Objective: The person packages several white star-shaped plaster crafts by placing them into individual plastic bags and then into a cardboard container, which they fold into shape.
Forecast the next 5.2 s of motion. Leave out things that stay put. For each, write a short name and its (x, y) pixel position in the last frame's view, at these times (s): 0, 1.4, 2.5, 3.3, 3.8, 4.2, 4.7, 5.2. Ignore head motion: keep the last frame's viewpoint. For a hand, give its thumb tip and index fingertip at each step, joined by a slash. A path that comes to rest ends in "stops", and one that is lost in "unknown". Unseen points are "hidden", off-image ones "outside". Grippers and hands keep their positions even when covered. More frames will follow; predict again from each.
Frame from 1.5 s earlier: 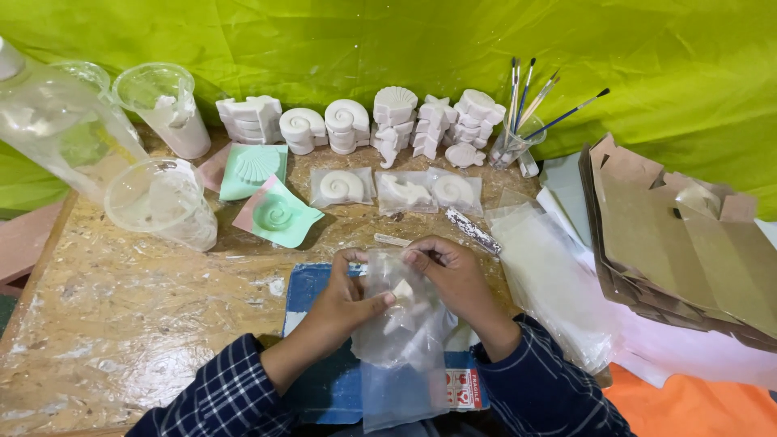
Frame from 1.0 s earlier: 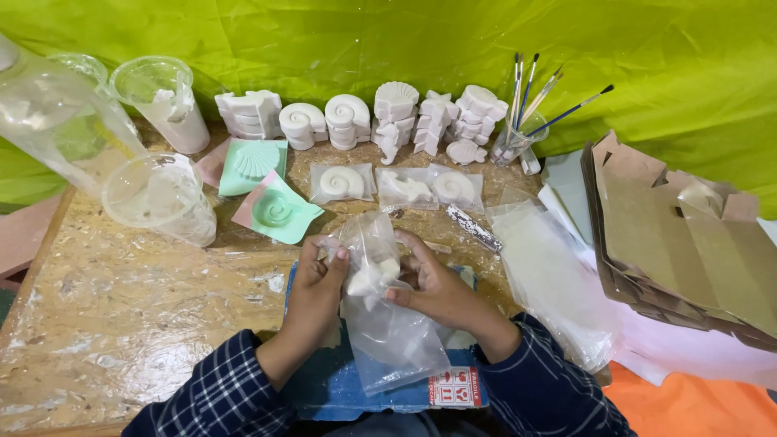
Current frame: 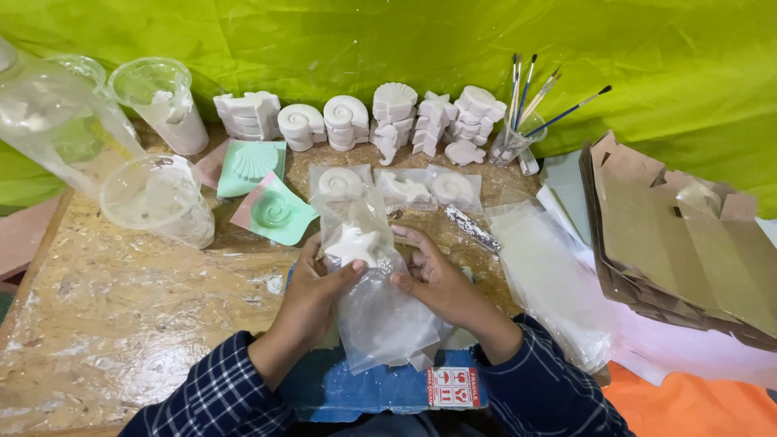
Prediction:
white plaster starfish: (352, 246) (376, 307) (400, 282) (407, 292) (401, 275) (409, 277) (409, 292) (395, 277)
clear plastic bag: (374, 289) (374, 341) (402, 300) (412, 310) (405, 299) (407, 302) (411, 304) (405, 289)
left hand: (366, 263)/(337, 228) (364, 273)/(367, 279) (380, 311)/(383, 243) (401, 324)/(393, 259) (392, 310)/(379, 250) (387, 315)/(381, 244) (400, 322)/(391, 259) (393, 302)/(378, 249)
right hand: (391, 278)/(390, 226) (397, 298)/(389, 285) (419, 250)/(409, 261) (446, 233)/(432, 252) (424, 258)/(414, 252) (430, 241)/(420, 257) (428, 235)/(416, 258) (424, 259)/(415, 252)

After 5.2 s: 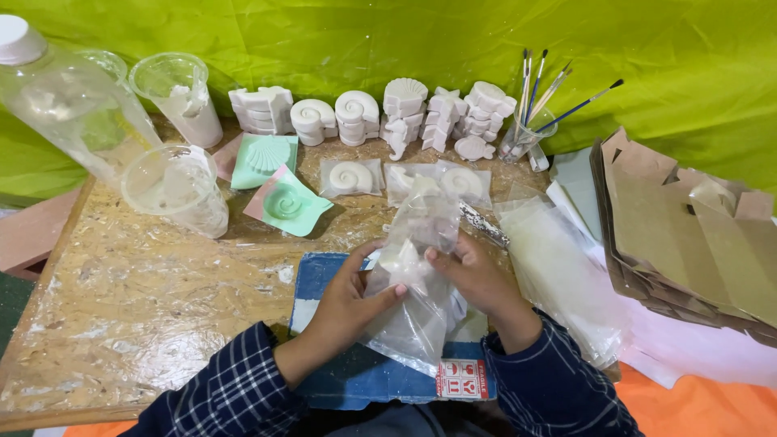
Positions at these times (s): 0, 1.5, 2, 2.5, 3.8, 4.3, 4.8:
white plaster starfish: (406, 267) (401, 270) (412, 259) (403, 255) (407, 221) (407, 225) (403, 228)
clear plastic bag: (415, 279) (408, 283) (417, 281) (410, 269) (432, 190) (438, 195) (442, 202)
left hand: (404, 291)/(389, 240) (374, 252)/(372, 262) (397, 232)/(399, 233) (374, 214)/(379, 213) (376, 229)/(375, 229) (381, 237)/(378, 238) (411, 262)/(360, 206)
right hand: (435, 250)/(425, 243) (411, 252)/(404, 241) (422, 237)/(422, 241) (419, 245)/(415, 235) (422, 234)/(425, 219) (426, 237)/(422, 222) (426, 229)/(424, 216)

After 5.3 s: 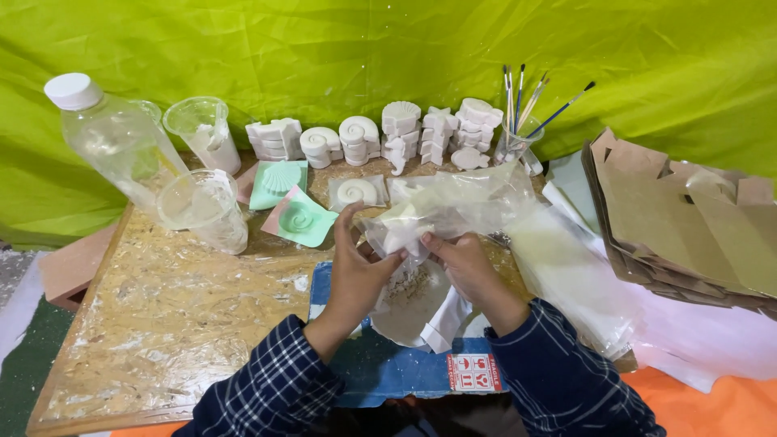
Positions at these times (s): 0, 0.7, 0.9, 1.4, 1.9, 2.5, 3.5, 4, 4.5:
white plaster starfish: (404, 232) (399, 225) (392, 227) (400, 230) (404, 247) (417, 256) (374, 218) (381, 224) (378, 223)
clear plastic bag: (443, 209) (441, 228) (435, 239) (442, 235) (426, 218) (422, 218) (394, 223) (412, 227) (417, 216)
left hand: (406, 254)/(357, 200) (404, 243)/(360, 199) (407, 244)/(358, 204) (384, 239)/(368, 212) (382, 254)/(372, 215) (431, 279)/(410, 218) (363, 226)/(359, 191) (366, 231)/(374, 200) (370, 233)/(371, 202)
right hand: (417, 236)/(423, 230) (402, 231)/(432, 233) (400, 227)/(423, 223) (402, 240)/(426, 232) (401, 244)/(423, 249) (439, 231)/(446, 230) (429, 239)/(425, 206) (462, 216)/(449, 200) (468, 223)/(463, 211)

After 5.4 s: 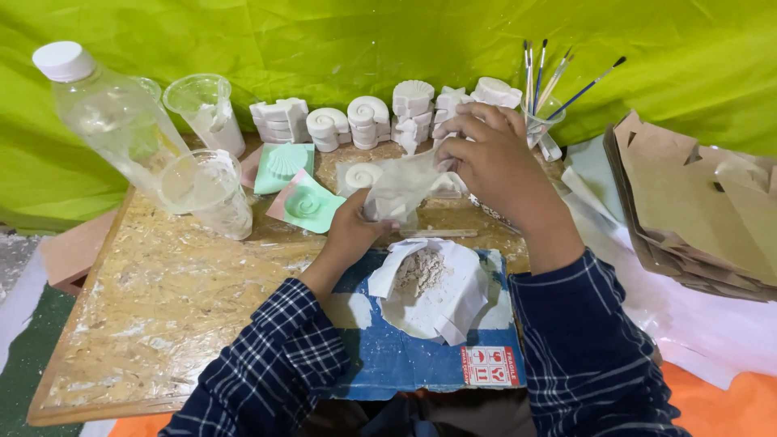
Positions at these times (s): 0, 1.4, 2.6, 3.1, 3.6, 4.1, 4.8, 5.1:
white plaster starfish: (388, 209) (381, 208) (370, 209) (372, 211) (389, 211) (399, 212) stops
clear plastic bag: (404, 188) (381, 182) (347, 174) (350, 171) (387, 179) (396, 177) (402, 178) (405, 186)
left hand: (404, 224)/(391, 192) (340, 186)/(357, 187) (317, 189)/(329, 186) (318, 184)/(334, 185) (346, 186)/(364, 189) (405, 220)/(378, 177) (375, 195)/(377, 191) (373, 188)/(377, 183)
right hand: (440, 165)/(447, 165) (411, 165)/(413, 171) (397, 210)/(395, 206) (394, 202)/(395, 202) (407, 195)/(414, 193) (419, 199)/(421, 197) (430, 183)/(432, 187) (424, 185)/(426, 188)

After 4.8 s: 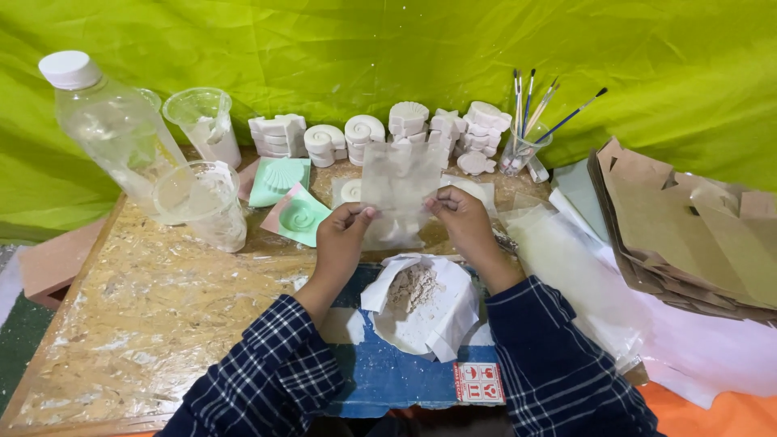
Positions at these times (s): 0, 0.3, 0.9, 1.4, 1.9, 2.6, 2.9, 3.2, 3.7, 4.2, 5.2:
clear plastic bag: (398, 193) (401, 201) (406, 212) (407, 195) (397, 195) (396, 226) (396, 226) (397, 226) (396, 228) (391, 226) (393, 222)
left hand: (371, 209)/(374, 206) (370, 202)/(374, 197) (382, 207)/(385, 205) (384, 221)/(384, 217) (369, 204)/(375, 207) (378, 214)/(372, 207) (372, 210)/(368, 205) (372, 215)/(361, 197) (370, 208)/(372, 198) (368, 204)/(366, 193) (386, 220)/(382, 206)
right hand: (425, 199)/(427, 203) (420, 200)/(422, 203) (478, 175)/(469, 155) (438, 193)/(462, 159) (421, 204)/(421, 179) (417, 208)/(418, 196) (425, 209)/(422, 186) (423, 206)/(418, 188) (424, 205)/(416, 195) (417, 212)/(415, 191) (411, 223)/(415, 192)

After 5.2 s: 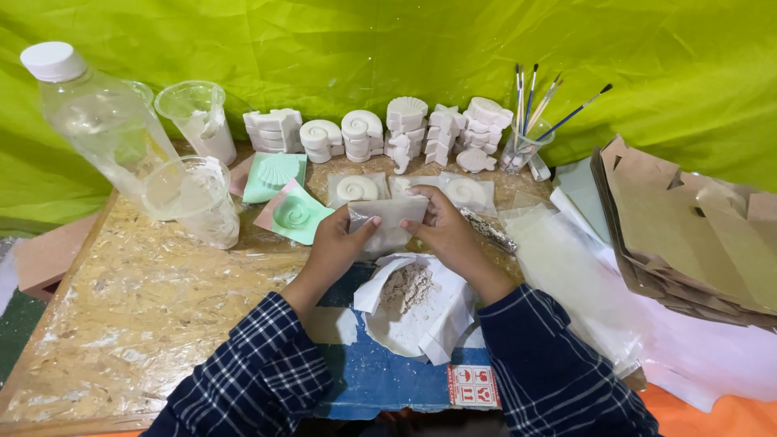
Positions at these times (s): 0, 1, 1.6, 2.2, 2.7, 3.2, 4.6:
clear plastic bag: (386, 223) (386, 227) (386, 226) (376, 235) (385, 239) (385, 228) (379, 228)
left hand: (379, 221)/(375, 206) (346, 207)/(363, 222) (347, 203)/(356, 207) (344, 208)/(348, 208) (379, 261)/(385, 221) (388, 250)/(376, 201) (357, 220)/(358, 210)
right hand: (404, 225)/(410, 193) (413, 209)/(408, 201) (415, 214)/(411, 194) (400, 232)/(398, 221) (401, 230)/(402, 230) (395, 248)/(396, 218) (421, 235)/(421, 220)

